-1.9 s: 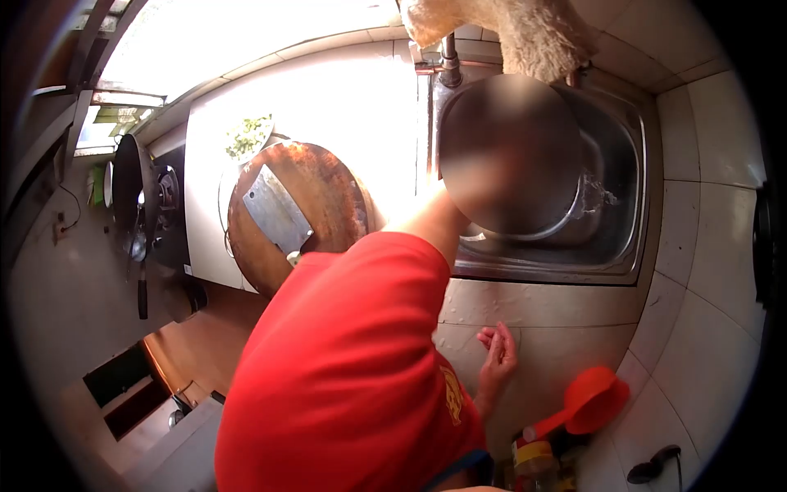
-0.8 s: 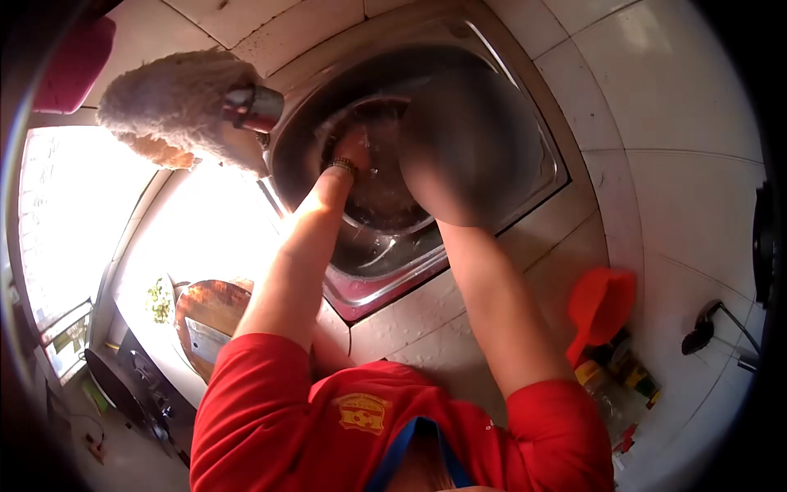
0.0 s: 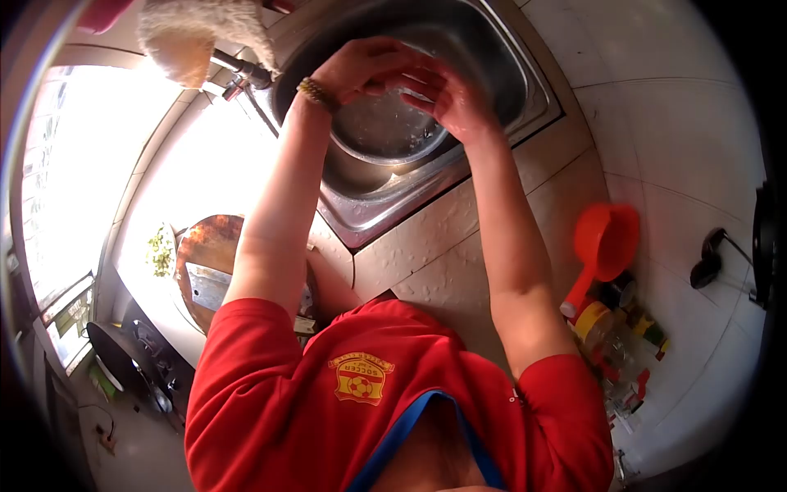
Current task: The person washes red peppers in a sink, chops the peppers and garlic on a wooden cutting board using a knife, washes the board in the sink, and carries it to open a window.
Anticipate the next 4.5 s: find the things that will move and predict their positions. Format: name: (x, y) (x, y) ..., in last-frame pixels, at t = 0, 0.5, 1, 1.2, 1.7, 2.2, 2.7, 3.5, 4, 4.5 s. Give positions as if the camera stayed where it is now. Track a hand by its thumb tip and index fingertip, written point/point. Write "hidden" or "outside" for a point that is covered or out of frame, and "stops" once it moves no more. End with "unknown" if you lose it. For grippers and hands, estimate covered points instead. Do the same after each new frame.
red chili peppers: (396, 84) (381, 93) (367, 102) (353, 51) (360, 71) (340, 69) (296, 156) (251, 301) (228, 359) (232, 332)
metal faucet handle: (232, 89) (232, 89) (232, 89) (233, 83) (240, 81) (244, 75) (225, 99) (231, 87) stops
left hand: (403, 56)/(410, 60) (429, 122)/(427, 109) (297, 102)/(294, 80) (208, 75)/(217, 70) (208, 83)/(211, 78) (218, 70)/(221, 71) (227, 155)/(218, 134) (239, 361)/(214, 351) (240, 365)/(225, 356) (238, 335)/(227, 330)
right hand: (436, 66)/(415, 67) (443, 101)/(414, 104) (392, 71)/(369, 64) (399, 29)/(367, 21) (389, 48)/(361, 44) (360, 35)/(340, 51) (445, 106)/(452, 104) (245, 319)/(241, 282) (234, 376)/(205, 332) (258, 289)/(244, 270)

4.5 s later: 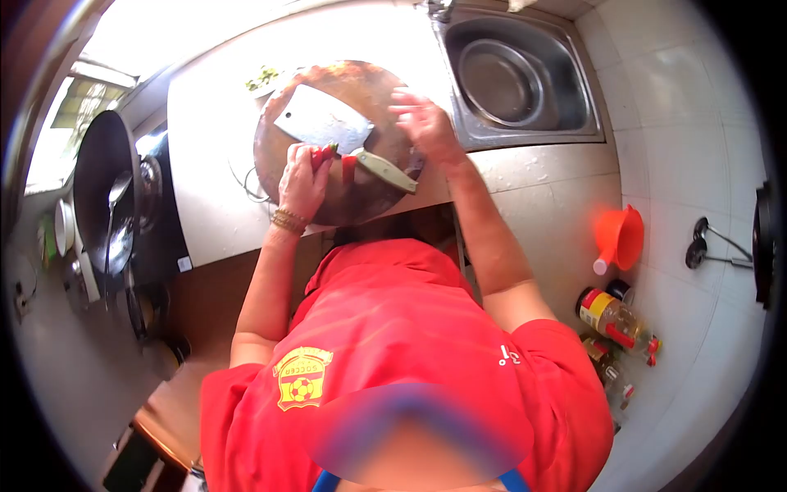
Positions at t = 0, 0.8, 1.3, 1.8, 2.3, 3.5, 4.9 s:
red chili peppers: (322, 156) (318, 162) (299, 168) (303, 163) (307, 169) (300, 164) (314, 153)
cleaver with pale handle: (327, 123) (327, 123) (327, 123) (327, 123) (327, 123) (340, 100) (400, 156)
left hand: (328, 161)/(317, 152) (329, 170)/(310, 158) (308, 175)/(294, 164) (311, 167)/(299, 158) (320, 186)/(295, 154) (313, 178)/(301, 157) (362, 151)/(356, 150)
right hand: (402, 117)/(397, 98) (431, 125)/(433, 117) (509, 87)/(510, 90) (482, 96)/(483, 96) (433, 46)/(435, 45) (370, 158)/(375, 123) (434, 204)/(441, 185)

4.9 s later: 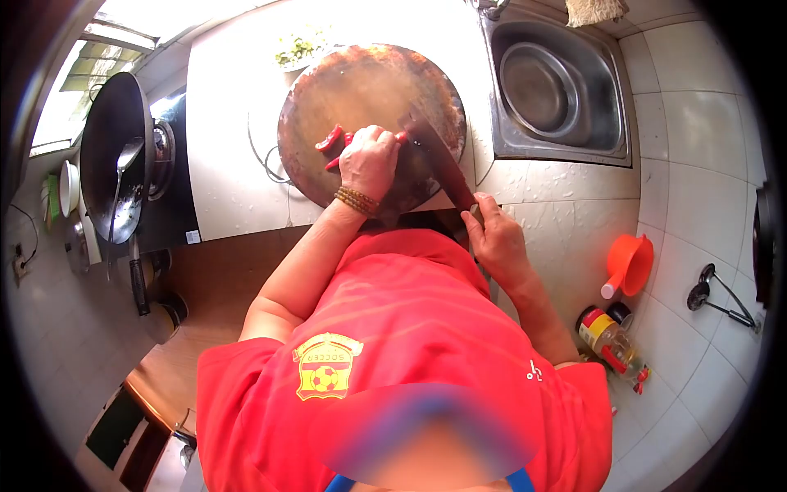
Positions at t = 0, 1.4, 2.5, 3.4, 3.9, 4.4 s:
cleaver with pale handle: (438, 157) (444, 148) (523, 136) (338, 142) (340, 136) (350, 146)
left hand: (397, 145)/(391, 143) (325, 133)/(319, 129) (431, 129)/(426, 116) (344, 153)/(339, 137) stops
right hand: (467, 214)/(476, 195) (472, 214)/(480, 200) (517, 206)/(523, 194) (397, 190)/(395, 166) (389, 174)/(397, 169) (400, 192)/(409, 186)

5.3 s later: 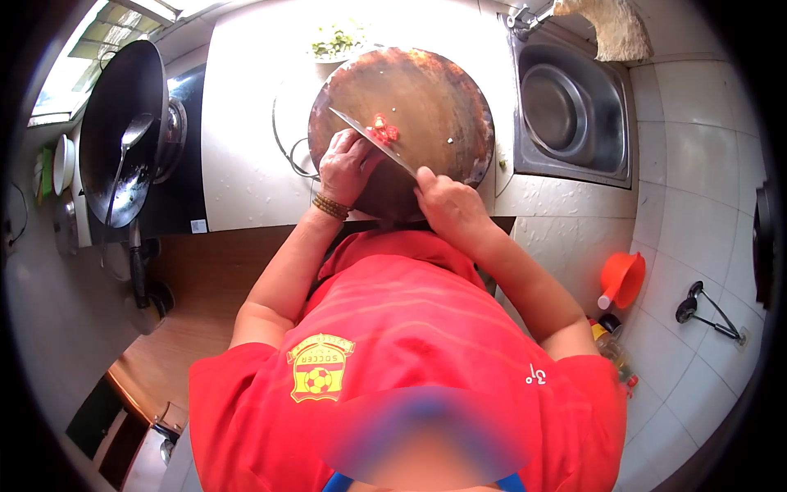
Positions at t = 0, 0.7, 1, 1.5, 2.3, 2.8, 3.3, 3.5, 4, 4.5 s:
cleaver with pale handle: (374, 141) (378, 148) (382, 135) (372, 152) (394, 143) (363, 154) (376, 150) (366, 144) (369, 150) (378, 131)
left hand: (380, 153)/(373, 141) (380, 159)/(373, 139) (381, 164)/(369, 142) (371, 161)/(369, 146) (371, 166)/(366, 157) (367, 166)/(366, 150) (376, 159)/(375, 146) (376, 160)/(374, 147) (373, 161)/(371, 152) (371, 164)/(369, 156)
right hand: (424, 190)/(430, 185) (422, 200)/(432, 193) (415, 183)/(426, 178) (419, 204)/(427, 198) (430, 201)/(439, 192) (416, 202)/(421, 199) (421, 202)/(433, 197) (409, 195)/(421, 190) (414, 203)/(425, 197) (407, 186)/(419, 182)

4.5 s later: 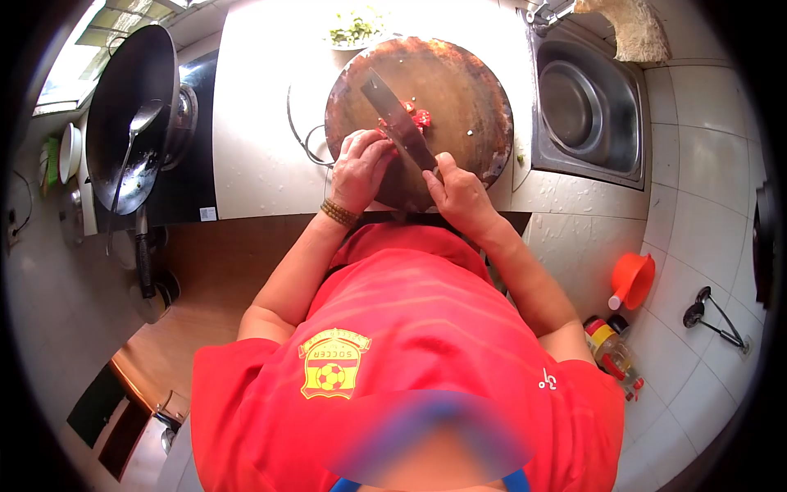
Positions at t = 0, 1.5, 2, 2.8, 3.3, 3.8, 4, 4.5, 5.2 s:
cleaver with pale handle: (398, 119) (395, 125) (373, 134) (384, 131) (374, 135) (454, 116) (450, 119) (431, 109) (375, 109)
left hand: (391, 153)/(389, 145) (382, 156)/(379, 149) (376, 156)/(379, 151) (372, 157)/(375, 152) (371, 151)/(372, 146) (384, 132)/(377, 123) (395, 105)/(403, 96) (395, 109)/(406, 103) (321, 129)/(325, 121)
right hand: (427, 177)/(439, 173) (424, 182)/(436, 177) (408, 189)/(421, 184) (411, 184)/(425, 181) (409, 188)/(422, 185) (456, 176)/(465, 173) (446, 175)/(454, 173) (420, 166)/(434, 170) (448, 128)/(449, 120)

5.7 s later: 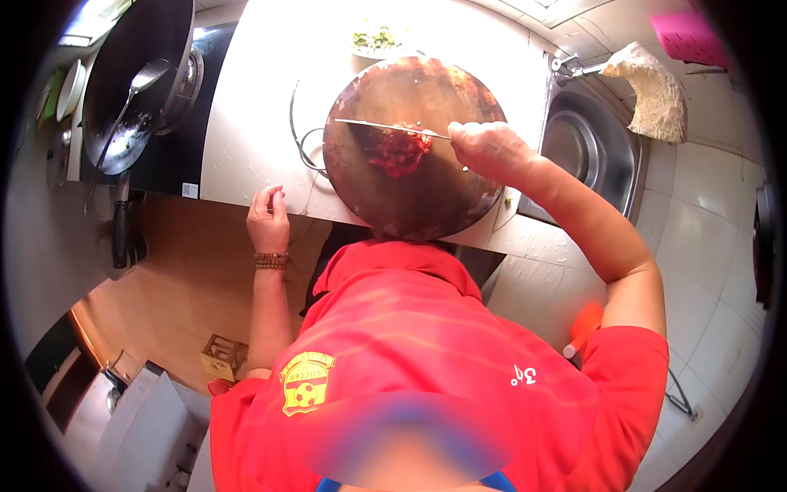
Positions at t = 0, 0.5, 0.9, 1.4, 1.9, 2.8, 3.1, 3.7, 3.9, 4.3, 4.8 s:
cleaver with pale handle: (391, 128) (402, 122) (397, 131) (396, 153) (397, 140) (382, 176) (379, 168) (381, 150) (373, 165) (372, 154) (370, 157)
left hand: (277, 195)/(279, 188) (284, 205)/(286, 198) (298, 198)/(298, 192) (291, 203)/(292, 198) (292, 193)/(294, 186) (291, 200)/(293, 193) (293, 200)/(293, 192) (300, 207)/(300, 202) (303, 206)/(303, 201) (297, 206)/(297, 199) (295, 207)/(296, 199)
right hand: (464, 142)/(463, 140) (463, 142)/(472, 137) (453, 150)/(464, 146) (452, 172)/(461, 172) (448, 172)/(458, 169) (452, 184)/(455, 181) (445, 177)/(452, 174) (439, 169)/(450, 164) (431, 175)/(441, 171) stops

